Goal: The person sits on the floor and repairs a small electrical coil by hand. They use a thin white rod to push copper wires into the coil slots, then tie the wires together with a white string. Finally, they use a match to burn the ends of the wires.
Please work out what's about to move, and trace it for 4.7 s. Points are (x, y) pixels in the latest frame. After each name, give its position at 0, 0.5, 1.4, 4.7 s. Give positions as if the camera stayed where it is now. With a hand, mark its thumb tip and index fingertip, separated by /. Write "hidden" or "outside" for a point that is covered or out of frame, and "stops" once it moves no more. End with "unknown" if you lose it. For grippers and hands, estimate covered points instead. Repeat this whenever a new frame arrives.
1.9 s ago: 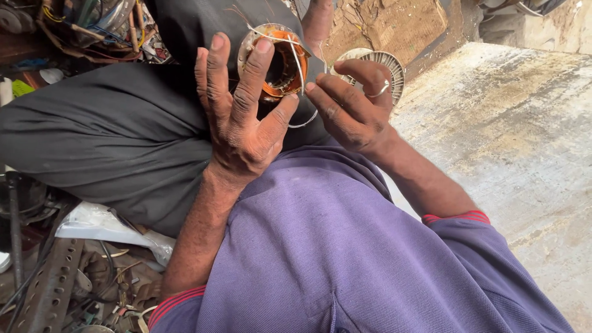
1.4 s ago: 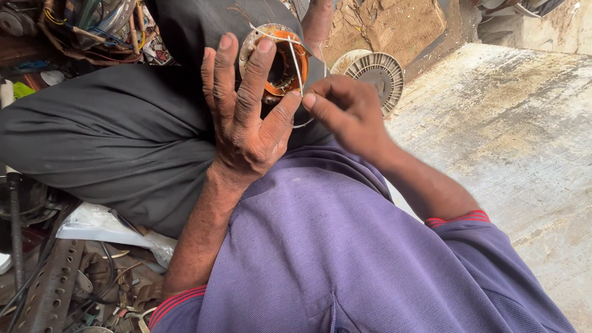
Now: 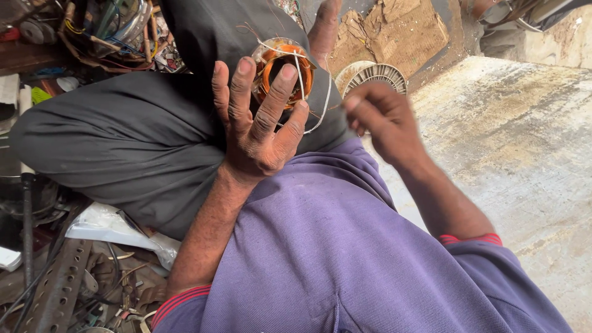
copper-wound motor stator coil: (282, 72) (273, 88) stops
left hand: (300, 104)/(301, 103) (251, 55)/(238, 34) (103, 100)/(103, 91) outside
right hand: (349, 104)/(347, 107) (290, 61)/(283, 40) (311, 57)/(299, 23) (286, 28)/(278, 26)

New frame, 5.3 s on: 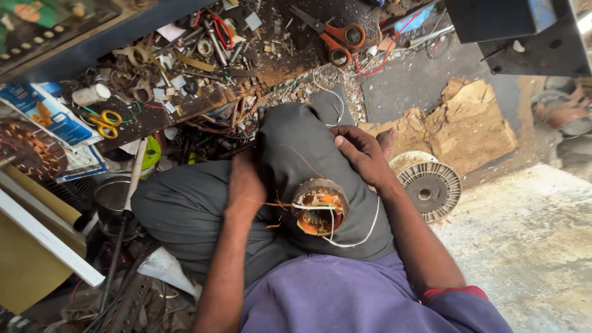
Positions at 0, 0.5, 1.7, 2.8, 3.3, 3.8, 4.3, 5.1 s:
yellow and red matchbox: hidden hidden outside hidden outside (274, 275) (300, 273) (303, 270)
left hand: (262, 164)/(260, 145) (260, 164)/(262, 152) (292, 91)/(280, 52) (246, 144)/(232, 119) (230, 151)/(212, 125) (280, 252)/(274, 249) (298, 267)/(292, 270) (296, 279)/(304, 275)
right hand: (337, 140)/(331, 134) (337, 137)/(334, 133) (299, 36)/outside unknown

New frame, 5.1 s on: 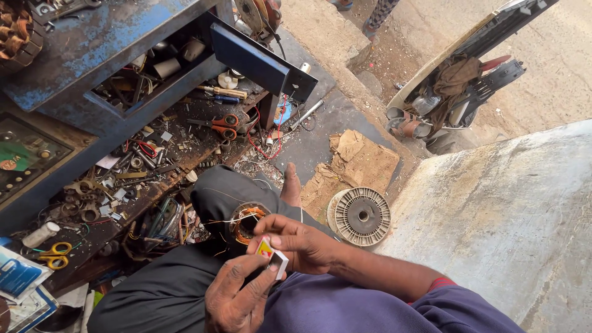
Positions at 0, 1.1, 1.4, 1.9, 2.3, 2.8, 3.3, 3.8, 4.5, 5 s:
yellow and red matchbox: (271, 256) (267, 261) (263, 261) (276, 233) (269, 234) (269, 224) (266, 226) (271, 214) (258, 193) (201, 198)
matchstick: hidden hidden hidden (216, 267) (217, 261) (221, 254) (222, 247) (239, 224) (193, 241) (207, 218)
left hand: (276, 278)/(277, 266) (276, 277)/(266, 273) (267, 288)/(258, 281) (215, 268)/(211, 259) (215, 263)/(212, 256) (219, 255)/(217, 256) (222, 253)/(216, 252) (239, 232)/(235, 234) (188, 244)/(185, 240) (195, 216)/(197, 209)
right hand: (275, 237)/(262, 238) (267, 243)/(249, 246) (276, 271)/(248, 250) (280, 244)/(263, 223) (273, 246)/(259, 226) (271, 241)/(259, 222) (269, 242)/(259, 226) (281, 229)/(273, 214) (271, 196)/(263, 185) (219, 187)/(208, 184)

